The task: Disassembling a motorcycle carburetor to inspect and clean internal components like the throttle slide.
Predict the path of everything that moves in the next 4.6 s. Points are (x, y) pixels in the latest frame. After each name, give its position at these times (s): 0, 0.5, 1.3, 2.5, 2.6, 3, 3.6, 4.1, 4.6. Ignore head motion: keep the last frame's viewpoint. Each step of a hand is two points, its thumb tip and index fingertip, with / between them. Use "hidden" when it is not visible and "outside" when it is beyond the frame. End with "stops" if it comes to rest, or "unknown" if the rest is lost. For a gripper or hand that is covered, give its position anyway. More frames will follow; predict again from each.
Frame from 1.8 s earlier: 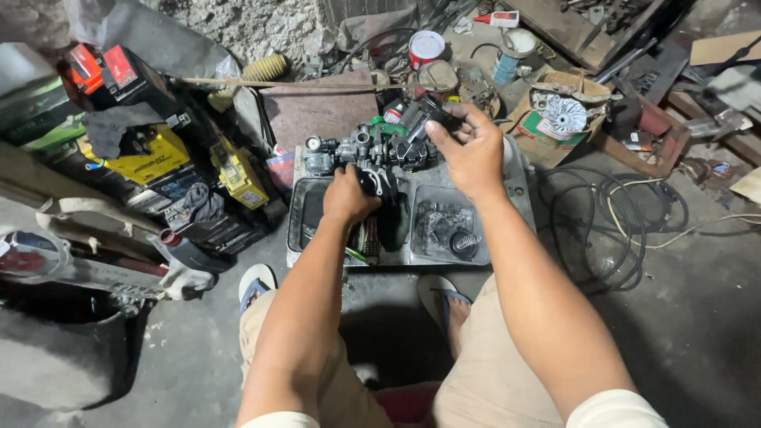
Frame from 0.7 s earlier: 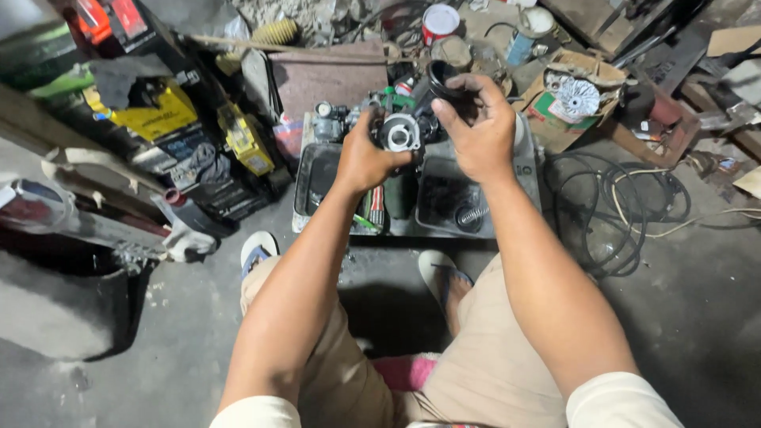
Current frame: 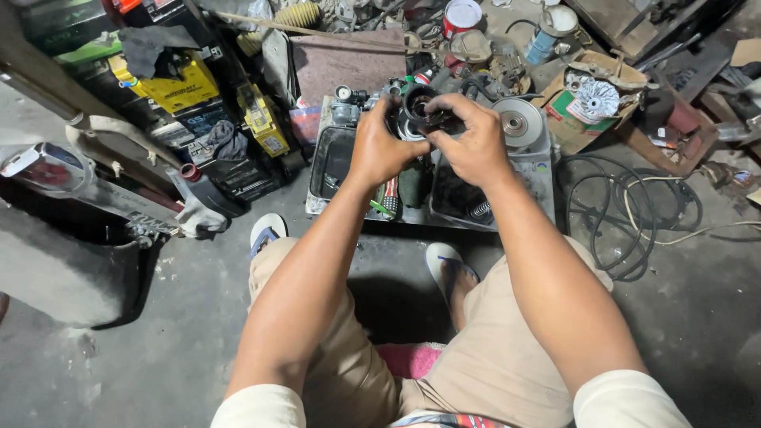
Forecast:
silver carburetor body: (410, 122) (410, 122) (408, 124) (417, 102) (417, 98) (412, 78) (417, 89) (436, 94) (431, 102)
black throttle slide with diaphragm: (422, 103) (427, 100) (408, 114) (431, 66) (430, 62) (413, 43) hidden hidden hidden
left hand: (431, 147)/(404, 106) (439, 147)/(406, 108) (425, 133)/(394, 101) (368, 77)/(425, 91) (373, 76)/(413, 85) (382, 81)/(394, 94) (441, 119)/(385, 85) (456, 141)/(370, 69) (416, 114)/(412, 100)
right hand: (430, 129)/(429, 108) (426, 120)/(428, 105) (430, 159)/(425, 94) (439, 130)/(444, 69) (437, 129)/(443, 70) (457, 88)/(464, 43) (451, 98)/(462, 42) (467, 98)/(475, 76) (463, 107)/(464, 81)

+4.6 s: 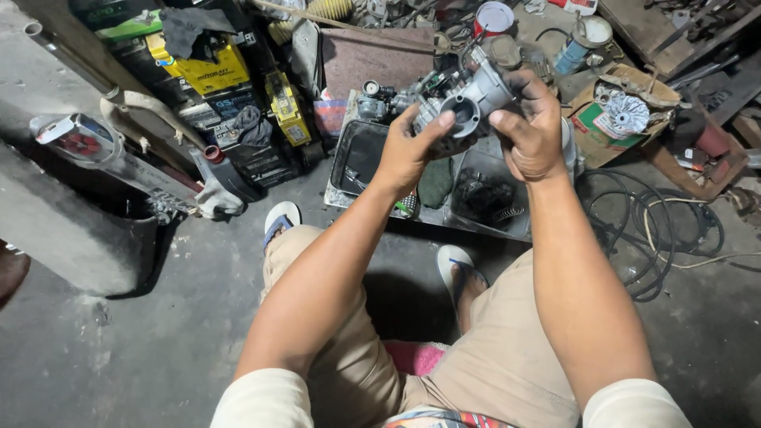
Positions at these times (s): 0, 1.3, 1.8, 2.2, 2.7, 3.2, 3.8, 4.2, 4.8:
silver carburetor body: (464, 106) (449, 84) (464, 95) (468, 97) (469, 98) (469, 98) (463, 100) (458, 101) (458, 105)
left hand: (448, 116)/(442, 102) (428, 86)/(405, 87) (444, 100)/(423, 94) (448, 102)/(426, 94) (448, 104)/(426, 94) (449, 106)/(427, 92) (442, 106)/(419, 91) (436, 106)/(414, 93) (434, 109)/(414, 98)
right hand: (496, 113)/(500, 87) (496, 80)/(490, 68) (502, 72)/(504, 76) (499, 68)/(501, 80) (499, 68)/(502, 79) (505, 64)/(501, 73) (504, 77)/(503, 82) (501, 82)/(501, 78) (514, 62)/(499, 61)

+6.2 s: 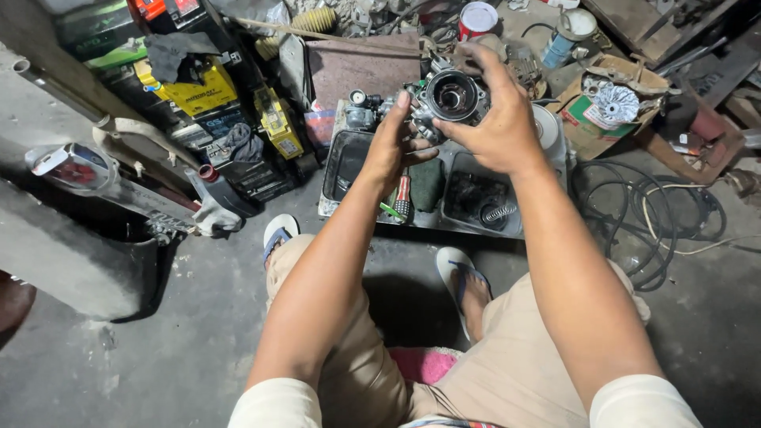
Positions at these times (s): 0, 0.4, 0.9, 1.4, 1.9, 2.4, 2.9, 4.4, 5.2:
silver carburetor body: (442, 106) (442, 109) (438, 113) (440, 115) (429, 116) (429, 114) (434, 113) (438, 113) (432, 112)
black throttle slide with diaphragm: (454, 95) (449, 100) (439, 101) (442, 103) (431, 104) (431, 103) (436, 103) hidden hidden
round black carburetor cap: (493, 215) (493, 215) (493, 215) (493, 215) (493, 215) (506, 167) (527, 91) (455, 102) (448, 106)
left hand: (404, 95)/(420, 112) (424, 102)/(426, 101) (414, 102)/(419, 104) (416, 104)/(426, 105) (409, 104)/(412, 105) (409, 98)/(408, 108) (413, 102)/(406, 111) (412, 105)/(396, 104) (427, 110)/(394, 104)
right hand: (436, 121)/(463, 47) (433, 127)/(458, 51) (496, 85)/(497, 58) (492, 138)/(495, 124) (479, 184)/(507, 180) (474, 216)/(490, 207) (500, 87)/(515, 76) (444, 124)/(465, 82) (439, 133)/(457, 90)

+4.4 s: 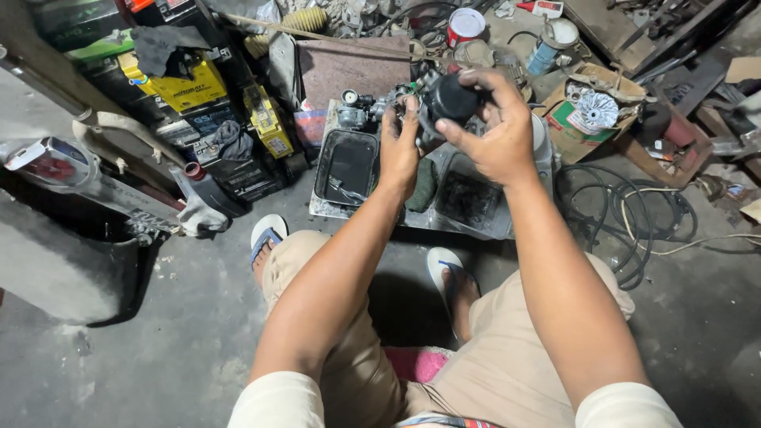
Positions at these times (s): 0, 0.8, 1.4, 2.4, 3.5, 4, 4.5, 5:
round black carburetor cap: (455, 99) (446, 104) (443, 113) (438, 117) stops
left hand: (409, 104)/(391, 104) (424, 109)/(389, 104) (444, 126)/(406, 92) (438, 130)/(410, 88) (438, 130)/(404, 89) (439, 131)/(402, 84) (438, 130)/(404, 82) (431, 125)/(381, 91)
right hand: (441, 123)/(463, 82) (436, 131)/(454, 89) (428, 129)/(449, 101) (434, 150)/(448, 108) (435, 146)/(446, 107) (435, 147)/(449, 91) (441, 138)/(445, 91) (432, 147)/(445, 89)

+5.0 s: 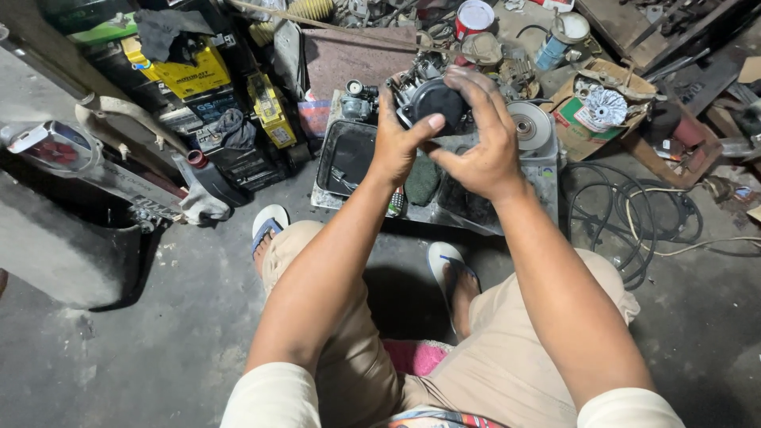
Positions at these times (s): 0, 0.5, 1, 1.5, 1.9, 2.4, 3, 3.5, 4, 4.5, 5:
silver carburetor body: (426, 100) (422, 99) (424, 99) (426, 99) (425, 100) (425, 98) (412, 88) (409, 89) (439, 111) (443, 117) (436, 113)
round black carburetor cap: (438, 107) (431, 105) (437, 106) (440, 107) (438, 108) (434, 107) (421, 98) (418, 93) (449, 113) (454, 120) (448, 117)
left hand: (436, 118)/(386, 82) (429, 119)/(387, 82) (440, 118)/(402, 71) (443, 122)/(379, 86) (443, 122)/(392, 74) (435, 118)/(401, 72) (420, 112)/(366, 84) (415, 99)/(366, 83) (447, 119)/(401, 107) (454, 123)/(406, 112) (446, 120)/(405, 111)
right hand: (436, 139)/(451, 80) (427, 142)/(452, 73) (438, 139)/(457, 79) (438, 145)/(459, 80) (442, 144)/(457, 80) (434, 147)/(464, 70) (424, 133)/(451, 80) (476, 92)/(482, 71) (505, 150)/(485, 141) (479, 188)/(472, 185) (480, 185)/(475, 187)

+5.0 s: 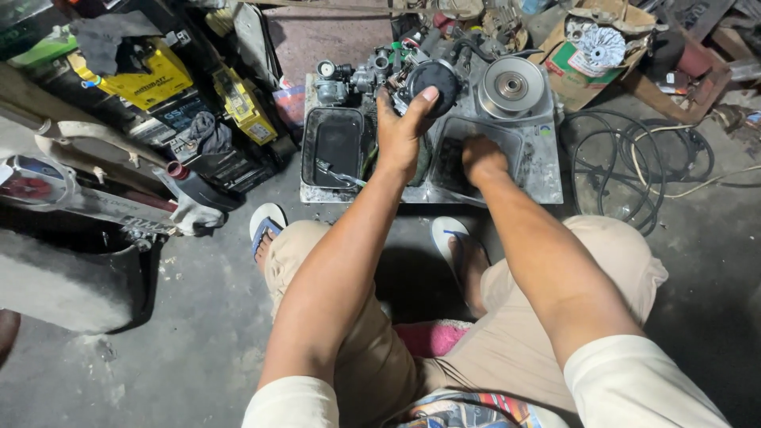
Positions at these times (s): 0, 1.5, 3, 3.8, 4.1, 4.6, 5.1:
silver carburetor body: (417, 86) (366, 82) (400, 100) (405, 105) (409, 107) (405, 105) (402, 104)
round black carburetor cap: (432, 88) (386, 78) (436, 108) (442, 112) (445, 114) (439, 106) hidden
small screw: hidden (414, 69) (420, 93) (425, 101) (429, 104) hidden hidden
left hand: (429, 92)/(385, 87) (387, 82)/(321, 85) (436, 109)/(363, 91) (443, 113)/(366, 92) (446, 120)/(370, 87) (444, 112)/(365, 89) (443, 107)/(359, 89)
right hand: (477, 152)/(472, 155) (414, 77)/(423, 66) (424, 96)/(420, 83) (433, 103)/(428, 91) (434, 105)/(435, 96) (418, 105)/(422, 81) (417, 83)/(429, 76)

